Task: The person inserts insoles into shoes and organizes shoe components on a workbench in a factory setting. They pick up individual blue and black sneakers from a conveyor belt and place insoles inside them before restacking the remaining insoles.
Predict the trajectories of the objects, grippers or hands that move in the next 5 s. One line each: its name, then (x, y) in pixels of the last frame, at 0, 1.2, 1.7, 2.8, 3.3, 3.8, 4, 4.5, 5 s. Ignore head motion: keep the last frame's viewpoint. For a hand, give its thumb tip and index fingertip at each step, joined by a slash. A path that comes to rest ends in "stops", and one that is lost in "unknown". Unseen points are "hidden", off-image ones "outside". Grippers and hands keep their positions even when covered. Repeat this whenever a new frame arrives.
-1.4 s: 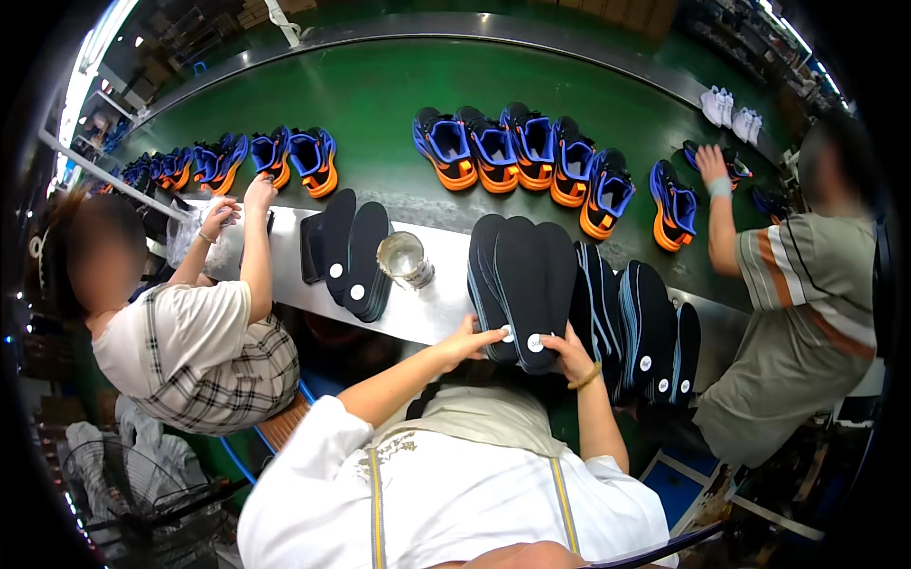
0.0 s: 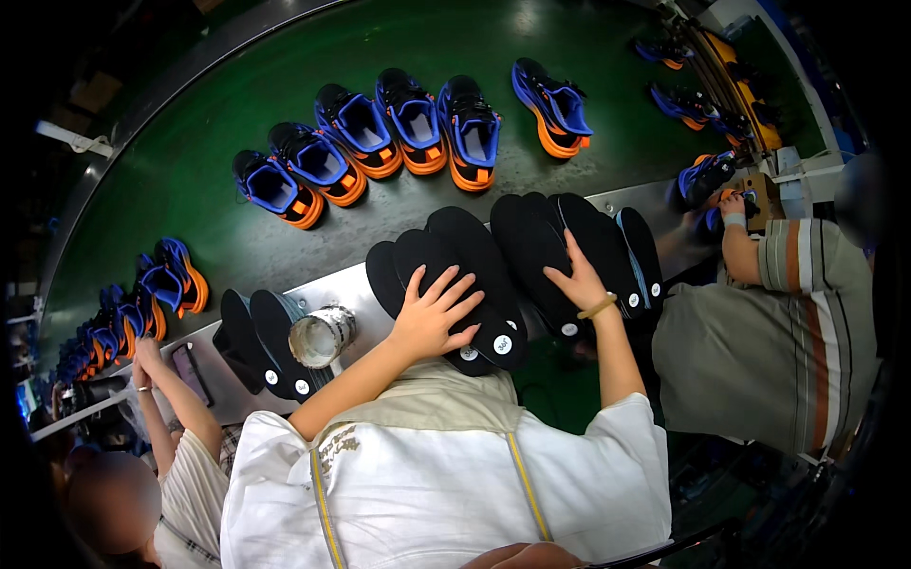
black, blue and orange sneaker: (276, 189) (276, 189) (278, 190) (291, 213) (286, 215) (283, 212) (273, 208) (312, 174) (361, 155)
black, blue and orange sneaker: (317, 164) (317, 164) (317, 164) (317, 164) (317, 164) (317, 164) (317, 164) (346, 141) (388, 109)
black, blue and orange sneaker: (359, 131) (359, 131) (359, 131) (359, 131) (359, 131) (359, 131) (353, 125) (438, 126) (490, 100)
black, blue and orange sneaker: (411, 121) (411, 121) (411, 121) (411, 121) (411, 121) (411, 121) (406, 111) (478, 107) (530, 90)
black, blue and orange sneaker: (470, 132) (470, 132) (470, 132) (470, 132) (470, 132) (470, 132) (470, 132) (526, 111) (570, 113)
black, blue and orange sneaker: (551, 108) (551, 108) (551, 108) (551, 108) (551, 108) (551, 108) (551, 108) (560, 100) (600, 105)
stack of black insoles: (450, 287) (481, 290) stops
black insole with blue underside: hidden hidden (507, 276) (306, 205) (314, 206) (307, 216) (305, 218) (353, 195) (385, 170)
left hand: (472, 328)/(479, 297) (478, 308)/(481, 270) (274, 170)/(250, 153) (263, 182)/(269, 186) (269, 187)/(275, 190) (279, 208)/(258, 192) (313, 218)/(300, 196) (368, 168)/(350, 134) (371, 150)/(355, 116)
right hand: (547, 271)/(566, 232) (559, 279)/(581, 248) (509, 347)/(525, 325) (311, 222)/(316, 216) (315, 224)/(320, 223) (313, 226)/(314, 208) (377, 166)/(369, 144) (460, 154)/(474, 148) (391, 195)/(407, 164)

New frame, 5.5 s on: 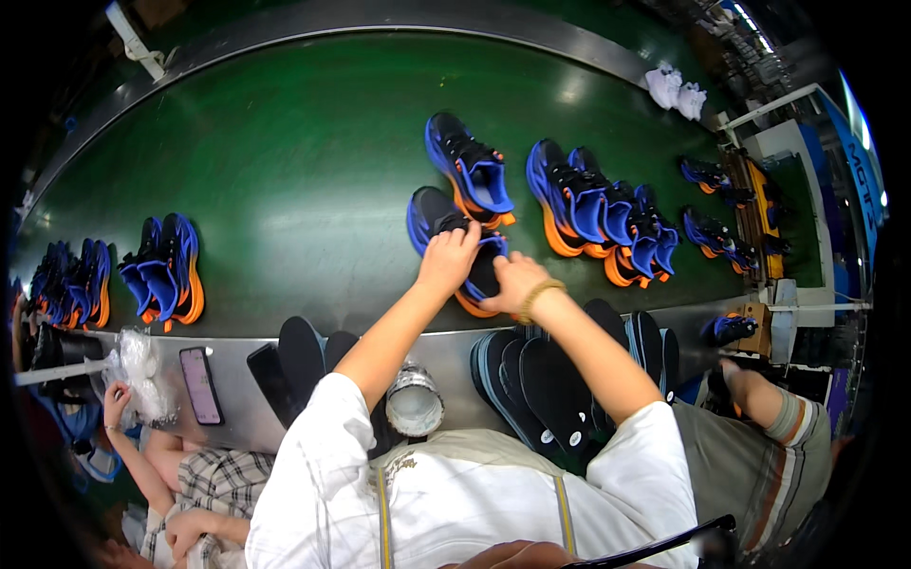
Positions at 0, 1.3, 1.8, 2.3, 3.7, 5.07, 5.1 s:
black, blue and orange sneaker: (454, 249) (435, 249) (426, 247) (423, 244) (432, 248) (415, 232) (414, 233)
black insole with blue underside: (481, 270) (458, 259) (448, 254) (448, 256) hidden (432, 229) (432, 229)
left hand: (476, 248)/(474, 224) (442, 221)/(426, 212) (442, 221)/(432, 212) (441, 223)/(433, 212) (462, 245)/(454, 223) (374, 216)/(369, 199) (370, 211)/(364, 196)
right hand: (491, 298)/(503, 278) (486, 286)/(490, 284) (457, 270)/(464, 253) (449, 269)/(446, 265) (449, 277)/(444, 265) (444, 342)/(437, 313) (450, 348)/(443, 317)

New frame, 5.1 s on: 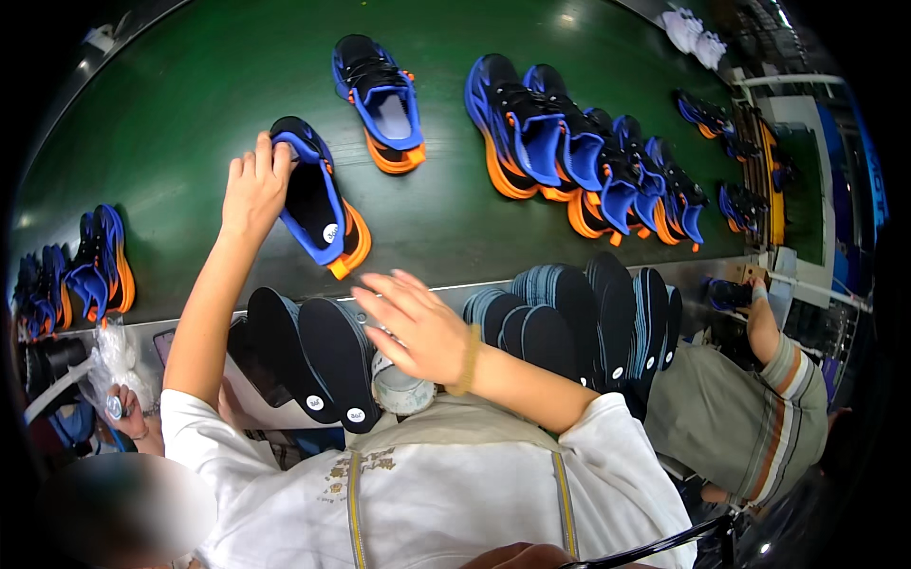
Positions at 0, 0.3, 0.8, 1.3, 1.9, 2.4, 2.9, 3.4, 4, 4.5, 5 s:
black, blue and orange sneaker: (379, 104) (379, 104) (379, 104) (378, 103) (410, 175) (412, 171) (402, 169) (418, 179) (419, 181) (413, 179) (406, 185)
black insole with blue underside: hidden hidden hidden hidden hidden hidden hidden (636, 315) (514, 250) (438, 195) (421, 196)
small bunch of black and blue insoles: hidden (561, 326) (557, 336) (566, 332) (569, 339) (540, 349) (552, 357) (552, 357) hidden hidden hidden
left hand: (287, 162)/(278, 145) (294, 176)/(297, 151) (295, 159)/(297, 158) (383, 99)/(378, 53) (407, 140)/(389, 116) (416, 136)/(398, 112) (374, 114)/(383, 125) (397, 125)/(403, 135) (411, 140)/(396, 137) (409, 146)/(398, 142) (397, 152)/(390, 148)
right hand: (374, 332)/(361, 297) (587, 323)/(595, 299) (564, 360)/(586, 328) (570, 359)/(595, 334) (582, 382)/(594, 363) (535, 403)/(560, 365) (595, 368)/(603, 354) (598, 357)/(620, 327) (524, 249)/(518, 246) (449, 234)/(458, 217) (427, 207)/(431, 203)

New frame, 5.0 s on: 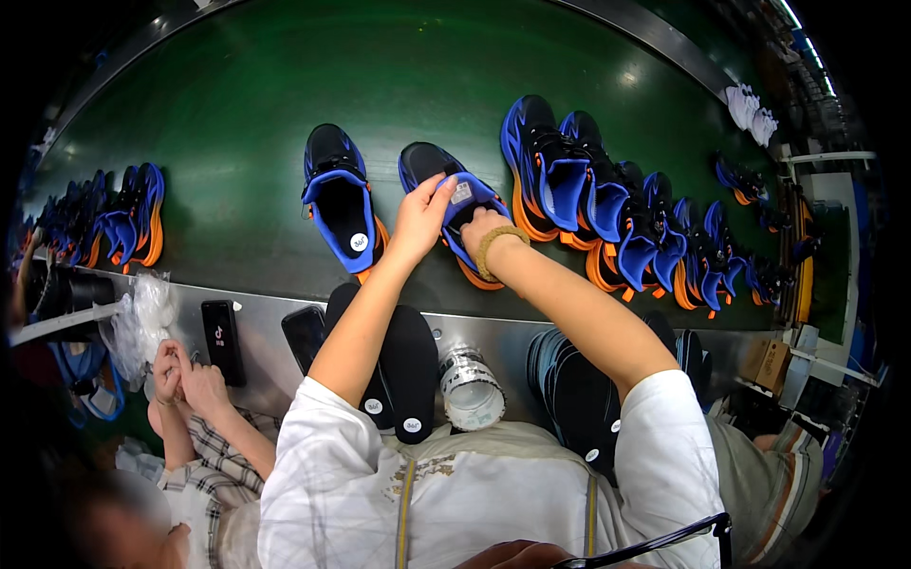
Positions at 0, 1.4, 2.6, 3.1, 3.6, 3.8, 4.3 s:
black, blue and orange sneaker: (455, 212) (446, 225) (396, 187) stops
black, blue and orange sneaker: (544, 168) (544, 168) (519, 167) (515, 220) (509, 216) stops
black insole with blue underside: (467, 225) (470, 260) (387, 206) stops
black insole with blue underside: hidden hidden (673, 329) (558, 238) (541, 238) (533, 234) (521, 234)
left hand: (453, 182)/(447, 176) (446, 239)/(441, 224) (548, 150)/(530, 122) (537, 195)/(511, 192) (526, 184)/(511, 193) (523, 180)/(507, 195) (516, 183)/(501, 203)
right hand: (470, 236)/(475, 233) (509, 329)/(498, 309) (640, 386)/(672, 352) (556, 272)/(555, 269) (526, 277)/(543, 259) (530, 268)/(533, 261) (520, 261)/(519, 253)

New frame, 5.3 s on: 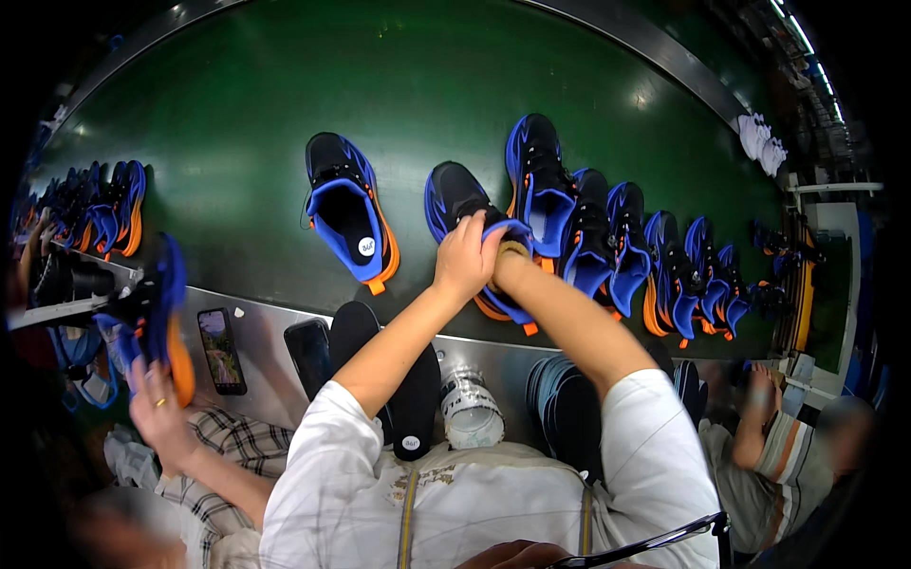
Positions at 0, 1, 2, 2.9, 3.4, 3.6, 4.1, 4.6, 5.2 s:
black, blue and orange sneaker: (478, 239) (469, 248) (438, 231) stops
black, blue and orange sneaker: (541, 188) (541, 188) (541, 188) (554, 249) (541, 250) (538, 251) (537, 248) (537, 249) (530, 244)
black insole with blue underside: hidden (487, 278) (453, 253) stops
black insole with blue underside: hidden hidden (656, 400) (678, 348) (545, 271) (550, 266) (540, 261) (530, 263) hidden
left hand: (501, 233)/(484, 213) (486, 253)/(481, 237) (470, 189)/(480, 181) (562, 206)/(540, 203) (559, 222)/(535, 224) (562, 224)/(542, 221) (551, 219)/(541, 226) (545, 221)/(538, 225) (567, 232)/(544, 220)
right hand: (474, 272)/(465, 245) (521, 351)/(520, 342) (643, 363)/(657, 341) (686, 374)/(682, 370) (547, 279)/(549, 276) (549, 291)/(558, 280) (539, 279)/(541, 277) (542, 300)/(539, 283) (550, 291)/(538, 274)

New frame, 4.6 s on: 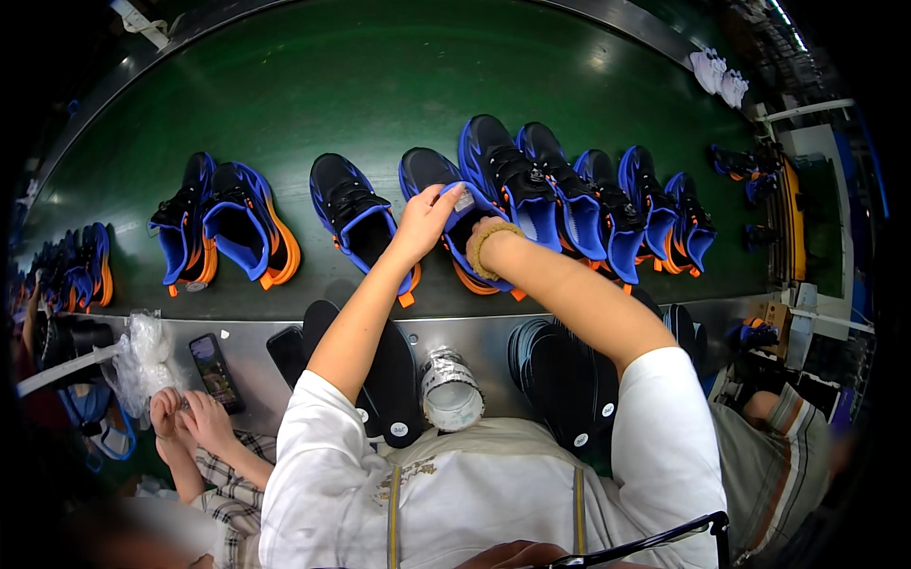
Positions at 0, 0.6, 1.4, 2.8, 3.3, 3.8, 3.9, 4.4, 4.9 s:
black, blue and orange sneaker: (455, 219) (450, 215) (444, 211) (427, 233) (424, 230) (422, 236) (419, 235) (411, 239) (407, 233)
black, blue and orange sneaker: (510, 185) (510, 185) (510, 185) (510, 185) (510, 185) (510, 185) (510, 185) (510, 185) (478, 187)
black, blue and orange sneaker: (564, 192) (564, 192) (564, 192) (564, 192) (537, 183) (599, 187) (592, 196) (583, 197) (583, 197)
black insole with blue underside: (467, 232) hidden hidden (453, 266) (436, 246) (438, 251) (439, 256) (431, 255) (439, 266)
left hand: (458, 190)/(458, 195) (479, 196)/(459, 189) (490, 213)/(460, 189) (440, 249)/(431, 232) (405, 216)/(398, 208) (403, 211)/(403, 211) (433, 213)/(424, 214) (411, 201)/(404, 197) (514, 203)/(494, 168)
right hand: (484, 266)/(481, 250) (485, 256)/(475, 242) (459, 238)/(449, 222) (484, 331)/(485, 320) (543, 262)/(540, 225) (617, 243)/(616, 215) (612, 258)/(615, 231) (582, 410)/(594, 381) (607, 416)/(618, 389)

